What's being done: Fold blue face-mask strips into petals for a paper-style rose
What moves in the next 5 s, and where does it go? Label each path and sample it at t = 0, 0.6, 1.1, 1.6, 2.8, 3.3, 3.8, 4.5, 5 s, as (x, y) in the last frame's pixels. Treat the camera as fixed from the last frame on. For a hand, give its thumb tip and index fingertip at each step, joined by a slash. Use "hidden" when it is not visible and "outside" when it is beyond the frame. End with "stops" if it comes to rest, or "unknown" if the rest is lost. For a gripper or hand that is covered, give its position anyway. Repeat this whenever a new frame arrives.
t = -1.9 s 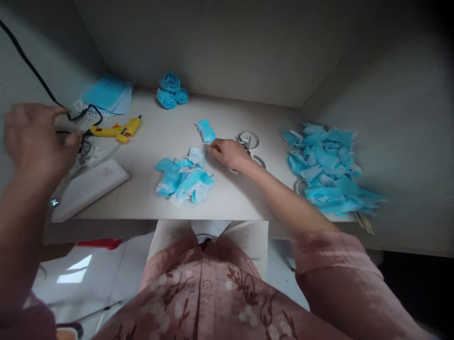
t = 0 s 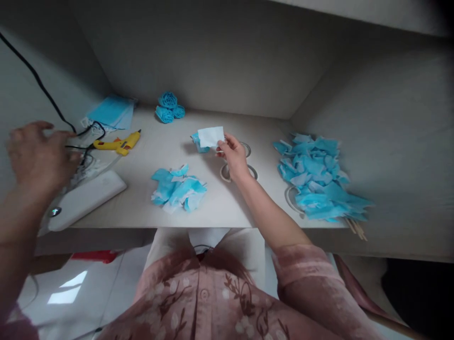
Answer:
blue and white face-mask piece: (211, 137) (204, 140) (200, 143) (201, 147) (209, 144) (203, 142) (201, 142) (202, 139) (207, 142)
left hand: (185, 146)/(180, 132) (209, 142)/(205, 149) (205, 147)/(198, 154) (205, 149)/(200, 156) (204, 144)/(205, 136) (205, 147)/(199, 153) (205, 148)/(198, 154) (202, 145)/(198, 153) (205, 148)/(198, 156)
right hand: (217, 141)/(216, 132) (213, 142)/(213, 132) (210, 154)/(207, 145) (208, 149)/(212, 151) (206, 152)/(207, 135) (212, 145)/(212, 130) (205, 156)/(202, 154) (210, 146)/(209, 139) (201, 153)/(211, 130)

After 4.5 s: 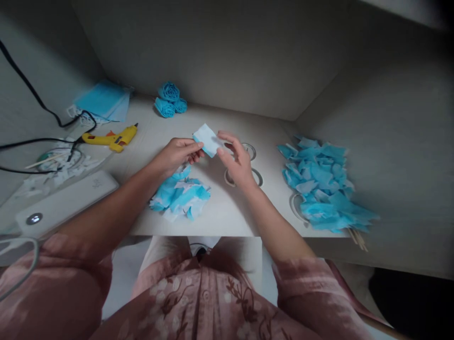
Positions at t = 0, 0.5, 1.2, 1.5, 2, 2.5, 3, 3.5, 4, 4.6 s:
blue and white face-mask piece: (208, 140) (213, 143) (211, 142) (213, 142) (209, 140) (206, 142) (208, 142) (211, 144) (210, 144) (215, 148)
right hand: (217, 149)/(215, 140) (206, 155)/(217, 129) (208, 154)/(210, 137) (209, 153)/(211, 137) (213, 149)/(215, 133) (207, 158)/(204, 152) (212, 151)/(211, 152) (213, 149)/(215, 142) (210, 150)/(213, 136) (211, 151)/(214, 134)

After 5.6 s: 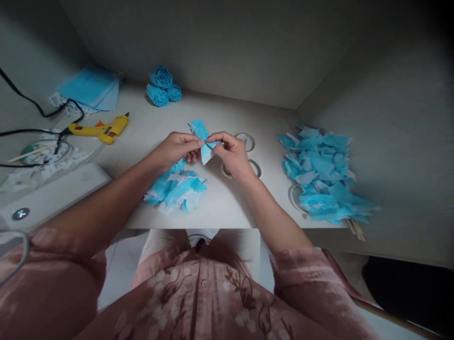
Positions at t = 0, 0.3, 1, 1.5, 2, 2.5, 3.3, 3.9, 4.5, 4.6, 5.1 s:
blue and white face-mask piece: (207, 150) (206, 151) (205, 146) (206, 145) (205, 146) (205, 146) (206, 148) (203, 143) (202, 135) stops
left hand: (206, 145)/(202, 152) (207, 143)/(198, 152) (204, 136)/(196, 148) (207, 144)/(199, 150) (207, 144)/(201, 143) (209, 143)/(200, 143) (208, 146)/(200, 149) (203, 138)/(195, 142) (205, 135)/(196, 141) (206, 136)/(196, 141) (207, 138)/(199, 143)
right hand: (215, 146)/(207, 142) (212, 148)/(205, 145) (207, 140)/(209, 146) (208, 139)/(209, 144) (207, 141)/(207, 144) (203, 145)/(209, 149) (204, 148)/(208, 152) (205, 148)/(196, 139) (204, 142)/(207, 145) (205, 141)/(208, 144) (205, 140)/(205, 134)

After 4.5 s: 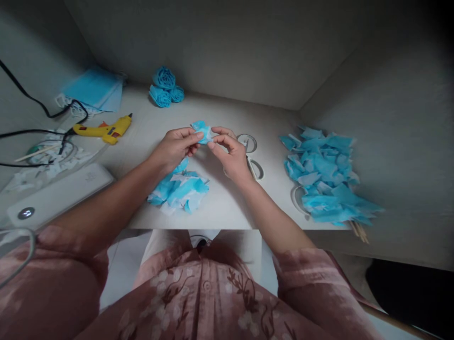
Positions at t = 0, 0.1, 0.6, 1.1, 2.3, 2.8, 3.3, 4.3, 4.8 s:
blue and white face-mask piece: (204, 136) (206, 136) (207, 137) (205, 139) (207, 151) (206, 149) (206, 146) (205, 142) (206, 142)
left hand: (207, 136)/(198, 141) (208, 137)/(199, 142) (209, 139)/(201, 143) (209, 145)/(200, 146) (209, 157)/(202, 157) (208, 151)/(203, 151) (210, 149)/(203, 149) stops
right hand: (206, 143)/(209, 145) (207, 142)/(210, 145) (207, 141)/(208, 134) (207, 142)/(207, 142) (207, 145)/(205, 128) (213, 145)/(200, 127) (215, 142)/(200, 127) (210, 143)/(211, 146) (217, 134)/(214, 139)

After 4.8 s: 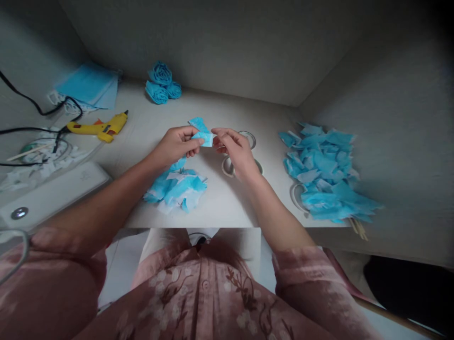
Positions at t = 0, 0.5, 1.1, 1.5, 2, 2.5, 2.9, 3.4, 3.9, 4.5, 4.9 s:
small white tape piece: hidden hidden hidden hidden hidden hidden hidden (232, 141) (211, 142) (206, 144) (204, 145)
left hand: (206, 143)/(200, 145) (207, 145)/(199, 148) (205, 140)/(200, 143) (202, 137)/(201, 141) (200, 135)/(194, 140) (199, 134)/(195, 140) (204, 138)/(198, 144) stops
right hand: (215, 131)/(212, 137) (206, 136)/(213, 147) (208, 138)/(213, 148) (210, 138)/(214, 146) (254, 104)/(245, 113) (244, 146)/(240, 144) (245, 145)/(242, 145) (235, 136)/(229, 138) (215, 141)/(210, 144) (211, 146)/(207, 150) (211, 148)/(204, 150)

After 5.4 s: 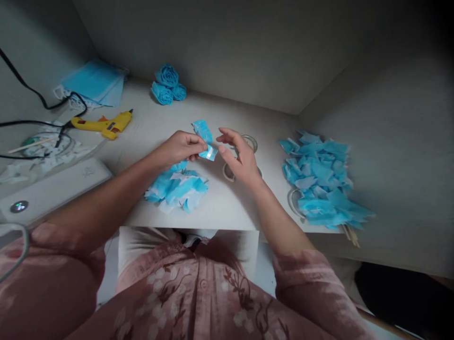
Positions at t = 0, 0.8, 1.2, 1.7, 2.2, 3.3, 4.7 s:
blue and white face-mask piece: (208, 152) (213, 143) (212, 149) (210, 147) stops
left hand: (208, 149)/(204, 154) (209, 143)/(204, 148) (212, 154)/(201, 155) (209, 149)/(203, 150) (208, 145)/(205, 141) stops
right hand: (220, 145)/(215, 130) (215, 147)/(216, 128) (212, 150)/(213, 132) (232, 136)/(229, 123) (242, 149)/(237, 146) (245, 141)/(240, 143) (235, 127)/(233, 132)

